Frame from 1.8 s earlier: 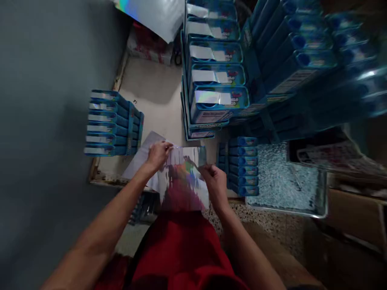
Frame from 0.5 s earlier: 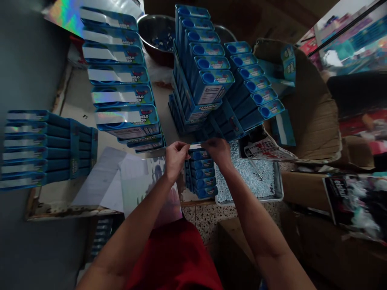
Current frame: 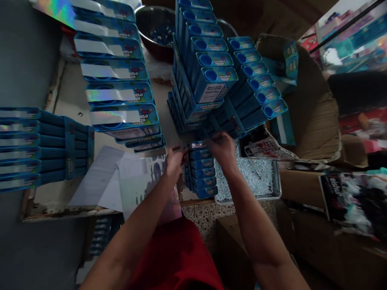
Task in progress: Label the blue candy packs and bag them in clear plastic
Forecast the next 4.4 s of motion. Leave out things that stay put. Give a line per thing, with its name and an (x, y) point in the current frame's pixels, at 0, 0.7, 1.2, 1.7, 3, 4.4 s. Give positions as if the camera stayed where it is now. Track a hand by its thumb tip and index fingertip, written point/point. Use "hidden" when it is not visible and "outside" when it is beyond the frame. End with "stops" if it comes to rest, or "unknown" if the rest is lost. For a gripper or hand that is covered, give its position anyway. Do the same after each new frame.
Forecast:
holographic sticker sheet: (145, 185) (145, 185) (145, 185) (145, 185) (147, 198) (141, 186)
holographic label strip: hidden (198, 165) (197, 156) stops
left hand: (187, 148)/(180, 147) (195, 161)/(192, 165) (191, 153)/(190, 157) (194, 154)/(189, 157) (143, 164)/(146, 163) (193, 168)/(190, 172)
right hand: (205, 139)/(210, 138) (204, 162)/(211, 155) (207, 152)/(208, 143) (204, 151)/(213, 145) (153, 178)/(147, 167) (208, 167)/(208, 170)

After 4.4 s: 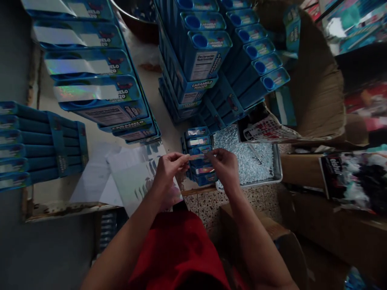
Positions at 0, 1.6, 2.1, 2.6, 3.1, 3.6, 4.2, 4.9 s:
holographic sticker sheet: (139, 177) (139, 177) (139, 177) (144, 184) (144, 189) (145, 185) (142, 180) (142, 180)
holographic label strip: (205, 170) (199, 162) stops
left hand: (191, 156)/(188, 160) (194, 160)/(192, 163) (185, 159)/(180, 159) (141, 151)/(140, 152) (146, 159)/(148, 160) (144, 158)/(147, 159) (155, 172)/(164, 174) (148, 175)/(145, 176)
right hand: (207, 154)/(207, 157) (206, 159)/(210, 152) (207, 159)/(217, 154) unknown

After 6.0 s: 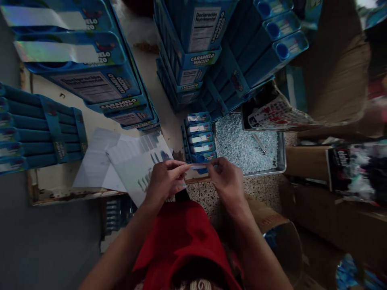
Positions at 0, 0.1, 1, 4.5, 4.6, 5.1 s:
holographic sticker sheet: (140, 168) (140, 168) (140, 168) (146, 175) (148, 177) (153, 179)
holographic label strip: (198, 165) (200, 162) outside stops
right hand: (207, 164)/(208, 168) (213, 159)/(212, 162) (219, 152)/(227, 157) (160, 155)/(161, 147) (161, 157)/(162, 147) (158, 145)/(152, 136)

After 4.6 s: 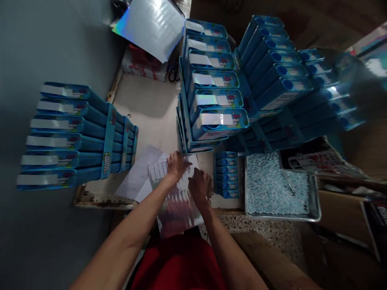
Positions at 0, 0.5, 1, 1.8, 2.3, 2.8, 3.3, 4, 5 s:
holographic sticker sheet: (177, 196) (184, 199) (180, 196) (176, 192) (176, 192) (176, 192) (176, 192) (176, 192) (182, 193)
holographic label strip: hidden hidden hidden (228, 176) (226, 154) stops
holographic label strip: hidden hidden hidden (234, 194) (234, 184) (234, 174) (234, 166) (228, 163) (226, 162)
left hand: (188, 161)/(184, 156) (189, 161)/(189, 163) (190, 162)/(189, 166) (225, 174)/(221, 176) (226, 152)/(222, 153) (223, 152)/(218, 152) unknown
right hand: (194, 178)/(196, 169) (197, 167)/(192, 158) (196, 176)/(193, 170) (235, 176)/(230, 177) (234, 153)/(231, 154) (231, 153)/(230, 155) (241, 152)/(243, 154) (236, 163)/(239, 157) (231, 170)/(231, 169)

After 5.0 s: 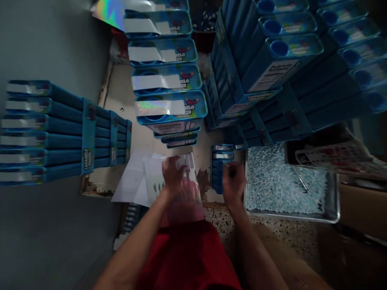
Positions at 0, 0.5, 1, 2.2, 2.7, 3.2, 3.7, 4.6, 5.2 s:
holographic sticker sheet: (175, 187) (174, 189) (173, 196) (173, 199) (173, 195) (179, 189) (179, 186) (166, 176) (171, 174)
left hand: (187, 164)/(183, 159) (156, 182)/(145, 178) (153, 182)/(151, 172) (159, 173)/(158, 175) (162, 176)/(162, 175) (154, 171)/(156, 172) (153, 169)/(154, 169) unknown
right hand: (223, 166)/(224, 164) (190, 180)/(196, 175) unknown

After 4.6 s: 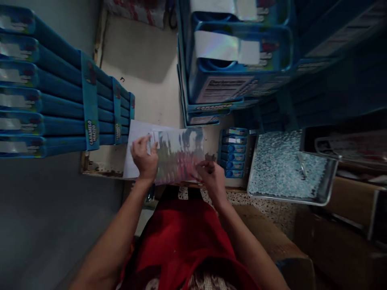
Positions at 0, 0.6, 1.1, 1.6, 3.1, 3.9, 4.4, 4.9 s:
holographic sticker sheet: (178, 156) (183, 155) (183, 155) (183, 155) (183, 155) (171, 158) (167, 160) (173, 159)
holographic label strip: hidden (230, 162) (231, 148) (231, 148) (234, 149) stops
holographic label strip: hidden (241, 180) (237, 161) (242, 160) (234, 157) stops
right hand: (196, 166)/(197, 168) (238, 163)/(236, 165) (242, 146)/(239, 149) (244, 146)/(250, 149) (241, 154)/(250, 154) (177, 152)/(173, 149) (170, 142)/(169, 134) (160, 153)/(157, 144)

